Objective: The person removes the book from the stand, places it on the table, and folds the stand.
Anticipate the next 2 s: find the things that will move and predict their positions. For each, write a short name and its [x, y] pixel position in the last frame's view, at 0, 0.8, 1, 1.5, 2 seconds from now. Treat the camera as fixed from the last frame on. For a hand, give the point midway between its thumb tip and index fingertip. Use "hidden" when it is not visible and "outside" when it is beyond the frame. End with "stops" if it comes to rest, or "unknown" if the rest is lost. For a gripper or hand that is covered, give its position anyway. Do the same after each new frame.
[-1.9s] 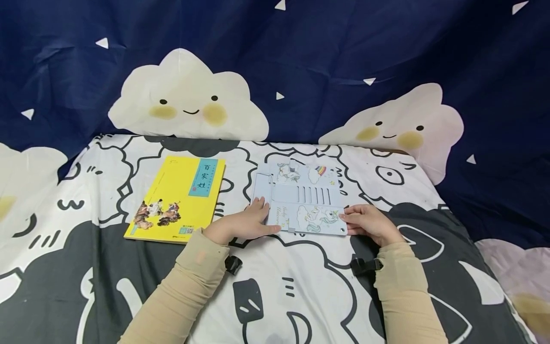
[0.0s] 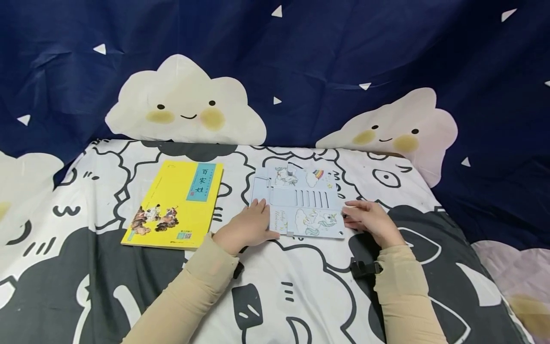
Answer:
right hand: [349, 205] [318, 164] [307, 160] [298, 160] [302, 157]

